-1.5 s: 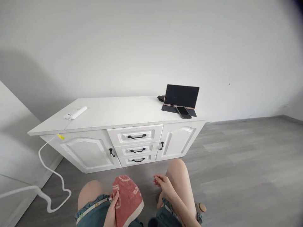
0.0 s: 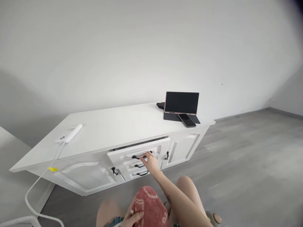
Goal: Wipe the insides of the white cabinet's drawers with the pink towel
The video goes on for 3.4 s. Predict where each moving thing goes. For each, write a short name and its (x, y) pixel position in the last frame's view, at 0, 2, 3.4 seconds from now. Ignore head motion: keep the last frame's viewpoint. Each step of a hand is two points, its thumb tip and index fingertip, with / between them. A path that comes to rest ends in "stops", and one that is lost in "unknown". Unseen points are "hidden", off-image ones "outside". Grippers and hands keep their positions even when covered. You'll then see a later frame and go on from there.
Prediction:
pink patterned towel: (149, 207) (166, 163) (160, 164)
white drawer with black handle: (140, 153) (148, 176) (150, 176)
left hand: (143, 211)/(141, 195) (166, 166)/(166, 165) (161, 179)/(168, 173)
right hand: (141, 157)/(143, 158) (151, 203)/(153, 202) (174, 180)/(171, 176)

